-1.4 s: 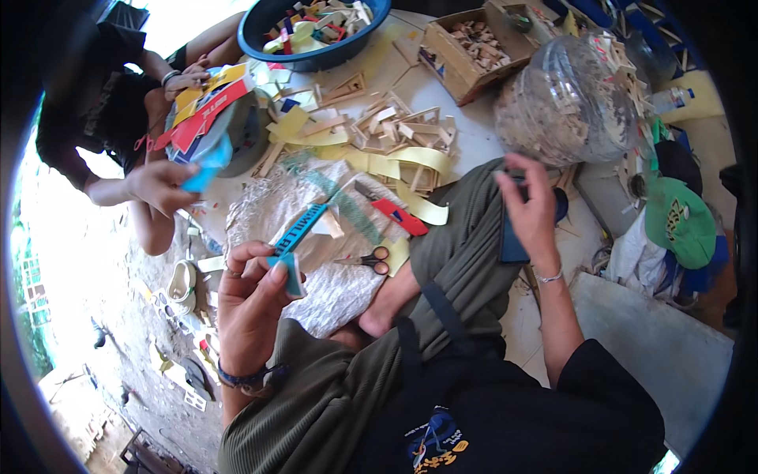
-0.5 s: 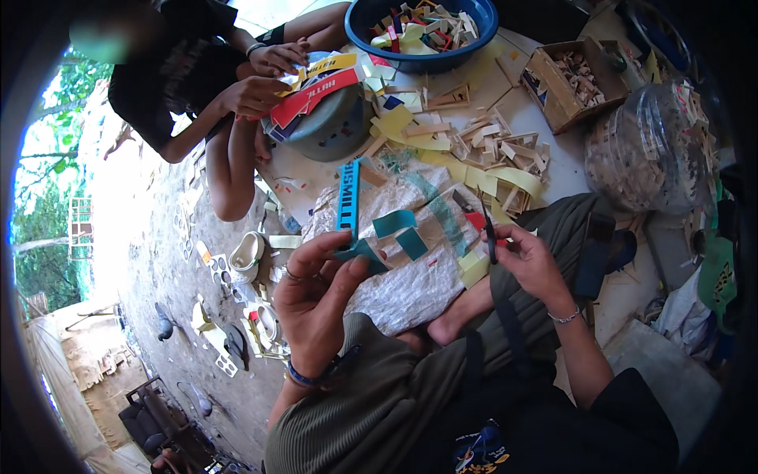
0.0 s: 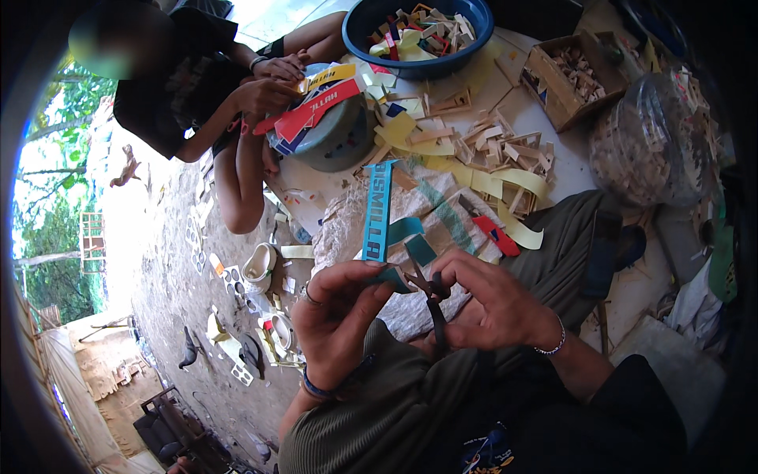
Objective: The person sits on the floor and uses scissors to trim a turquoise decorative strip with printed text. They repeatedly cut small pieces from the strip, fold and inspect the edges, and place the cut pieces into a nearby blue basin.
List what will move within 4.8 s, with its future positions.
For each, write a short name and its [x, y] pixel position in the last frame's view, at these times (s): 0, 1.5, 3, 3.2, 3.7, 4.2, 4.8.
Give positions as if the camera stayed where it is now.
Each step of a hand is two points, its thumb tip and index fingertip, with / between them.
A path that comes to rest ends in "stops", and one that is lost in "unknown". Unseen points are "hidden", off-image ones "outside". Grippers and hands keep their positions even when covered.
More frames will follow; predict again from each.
turquoise BISMILLAH strip on a small wooden frame: [377, 216] [377, 220] [395, 236] [423, 258] [417, 236] [419, 237] [408, 252]
small dark-handled scissors: [429, 296] [422, 301] [464, 264] stops
left hand: [382, 297]/[368, 267] [379, 299]/[359, 271] [396, 301]/[369, 254] [416, 313]/[393, 267] [414, 312]/[399, 280] [417, 314]/[406, 284] [397, 317]/[382, 285]
right hand: [436, 338]/[446, 291] [433, 335]/[449, 301] [470, 254]/[475, 238] [457, 267]/[450, 234] [442, 308]/[438, 288] [440, 305]/[436, 282] [526, 243]/[558, 191]

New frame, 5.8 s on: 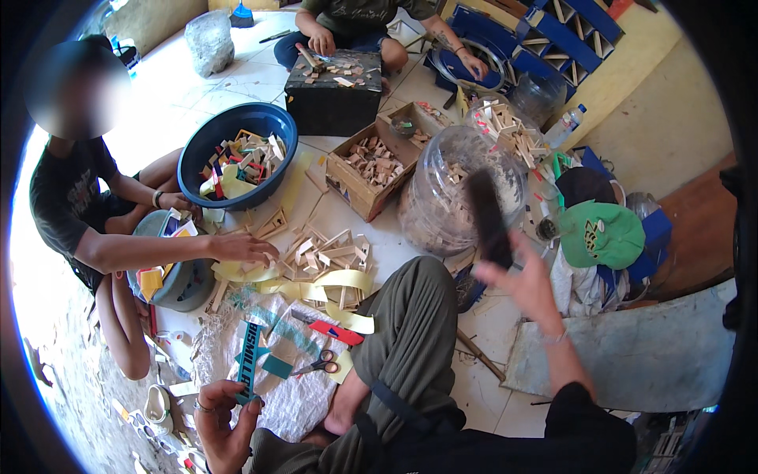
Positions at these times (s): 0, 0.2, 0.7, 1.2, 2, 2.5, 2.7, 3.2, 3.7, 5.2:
turquoise BISMILLAH strip on a small wooden frame: [250, 358] [243, 358] [237, 354] [261, 350] [263, 395] [261, 392] [261, 393] [259, 383] [257, 373] [266, 361]
dark smartphone: [488, 217] [540, 122] hidden hidden hidden hidden hidden hidden hidden hidden
red utility knife: [335, 332] [335, 332] [335, 332] [335, 332] [335, 332] [335, 332] [335, 332] [335, 332] [335, 332] [281, 366]
left hand: [250, 402]/[231, 385] [246, 402]/[227, 384] [247, 397]/[227, 377] [269, 400]/[250, 371] [253, 432]/[231, 399] [248, 424]/[229, 392] [247, 422]/[231, 393] [246, 416]/[223, 382] [237, 410]/[210, 373] [228, 394]/[227, 372]
right hand: [482, 270]/[509, 232] [521, 147]/[541, 152] [515, 121]/[537, 136] [459, 110]/[456, 99] [280, 414]/[248, 389] [273, 409]/[245, 383] [273, 407]/[244, 382] [273, 398]/[244, 375] [276, 370]/[261, 343] [283, 374]/[270, 363]

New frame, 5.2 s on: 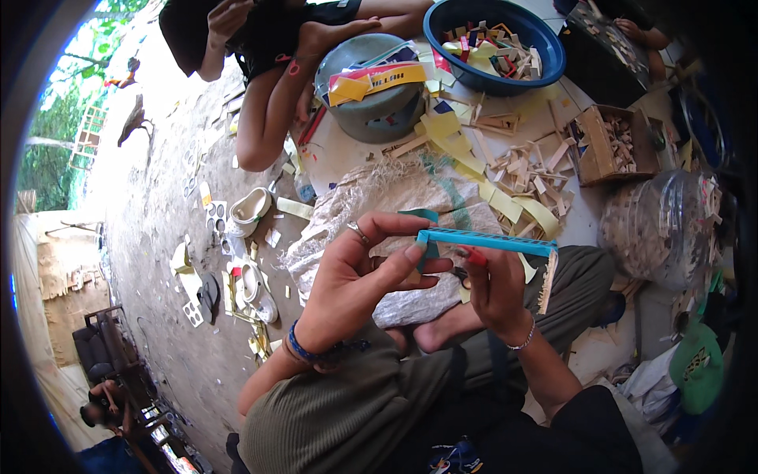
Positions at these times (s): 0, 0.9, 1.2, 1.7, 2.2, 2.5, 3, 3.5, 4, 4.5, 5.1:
turquoise BISMILLAH strip on a small wooden frame: [488, 242] [491, 240] [492, 239] [492, 246] [492, 255] [490, 269] [474, 271] [479, 283] [474, 282] [468, 279] [479, 283]
red utility knife: [475, 255] [472, 252] [473, 253] [479, 254] [498, 268] [505, 255] [498, 261] stops
left hand: [414, 246]/[421, 222] [419, 249]/[426, 223] [419, 249]/[427, 223] [420, 252]/[427, 223] [424, 259]/[428, 227] [422, 256]/[429, 228] [428, 249]/[432, 218] [445, 266]/[460, 219] [439, 251]/[448, 220] [439, 246]/[442, 215] [434, 246]/[441, 204]
right hand: [462, 262]/[463, 243] [458, 261]/[463, 239] [459, 260]/[463, 239] [466, 261]/[469, 243] [487, 269]/[488, 253] [508, 270]/[510, 249] [496, 253]/[495, 225] [456, 243]/[456, 232] [464, 244]/[452, 234] [460, 249]/[448, 233] [477, 242]/[439, 243]

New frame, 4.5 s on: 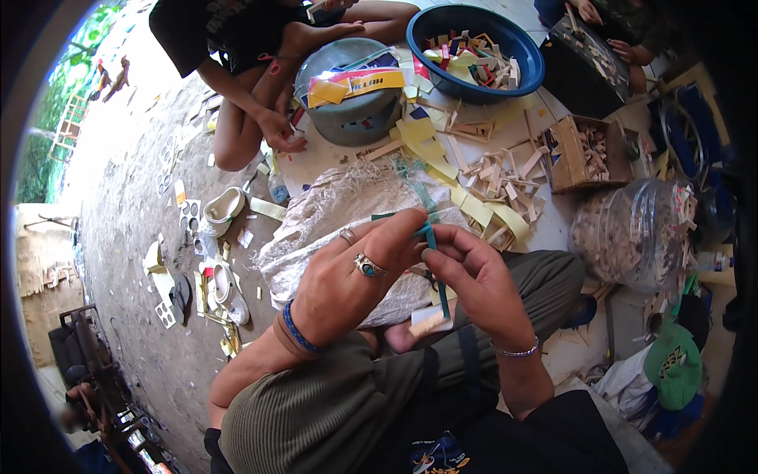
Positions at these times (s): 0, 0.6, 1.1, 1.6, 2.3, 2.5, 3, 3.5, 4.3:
turquoise BISMILLAH strip on a small wooden frame: [439, 280] [450, 283] [447, 285] [437, 278] [443, 265] [441, 272] [433, 243] [365, 195] [379, 264]
left hand: [411, 248]/[414, 216] [407, 248]/[414, 206] [404, 249]/[417, 213] [402, 249]/[408, 216] [411, 281]/[414, 224] [408, 286]/[415, 236] [382, 254]/[371, 207] [279, 208]/[279, 168] [347, 225]/[328, 173]
right hand: [432, 251]/[420, 236] [448, 244]/[411, 245] [446, 244]/[405, 250] [434, 254]/[417, 238] [422, 287]/[433, 241] [423, 293]/[428, 248] [422, 302]/[462, 200] [438, 248]/[483, 175] [434, 203]/[443, 180]

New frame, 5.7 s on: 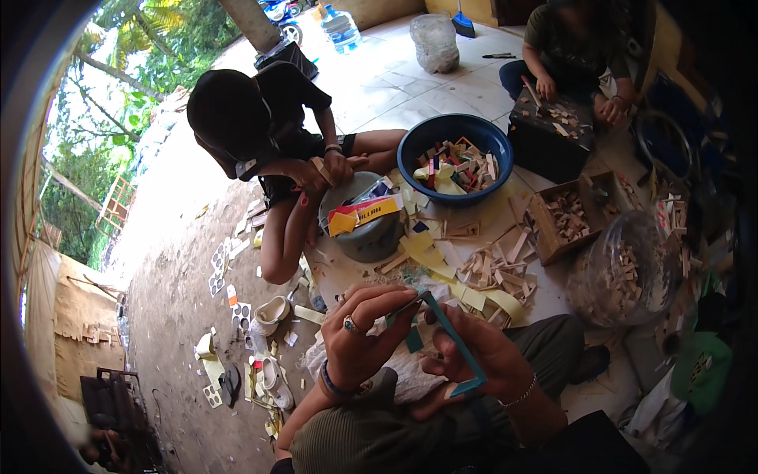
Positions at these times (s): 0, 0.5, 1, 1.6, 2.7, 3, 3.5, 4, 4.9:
turquoise BISMILLAH strip on a small wooden frame: [454, 338] [425, 334] [426, 327] [424, 322] [429, 319] [422, 319] [425, 309] [420, 312] [392, 308]
left hand: [410, 311]/[407, 292] [395, 327]/[398, 300] [391, 331]/[394, 312] [395, 328]/[403, 317] [404, 332]/[398, 301] [400, 316]/[396, 297] [394, 308]/[397, 279] [400, 309]/[400, 285] [377, 321]/[365, 280]
right hand: [457, 305]/[425, 315] [421, 324]/[418, 304] [408, 325]/[405, 301] [418, 332]/[411, 297] [427, 329]/[421, 290] [417, 334]/[412, 294] [422, 320]/[419, 286] [415, 303]/[418, 285] [474, 352]/[472, 337]

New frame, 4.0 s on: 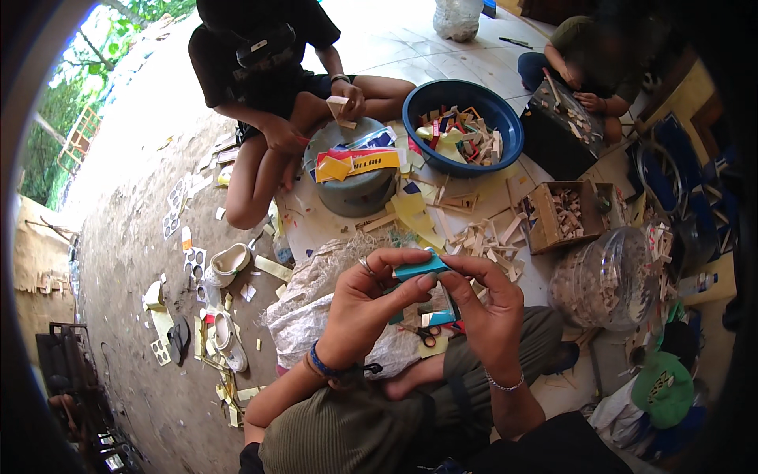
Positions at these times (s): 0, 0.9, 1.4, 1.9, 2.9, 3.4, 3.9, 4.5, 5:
turquoise BISMILLAH strip on a small wooden frame: [448, 290] [425, 283] [438, 312] [462, 311] [463, 318] stops
red utility knife: hidden [444, 321] [496, 301] [450, 307] [469, 322] [465, 319] [464, 320] hidden hidden
left hand: [424, 284]/[424, 255] [403, 298]/[392, 244] [395, 295]/[396, 245] [414, 277]/[421, 243] [433, 293]/[436, 254] [437, 293]/[440, 256] [439, 290]/[443, 255] [441, 290]/[444, 256] [444, 293]/[445, 265]
right hand: [445, 279]/[446, 257] [449, 329]/[449, 314] [492, 309]/[499, 292] [441, 317]/[450, 287] [439, 308]/[453, 272] [436, 304]/[449, 275] [434, 300]/[443, 281] stops

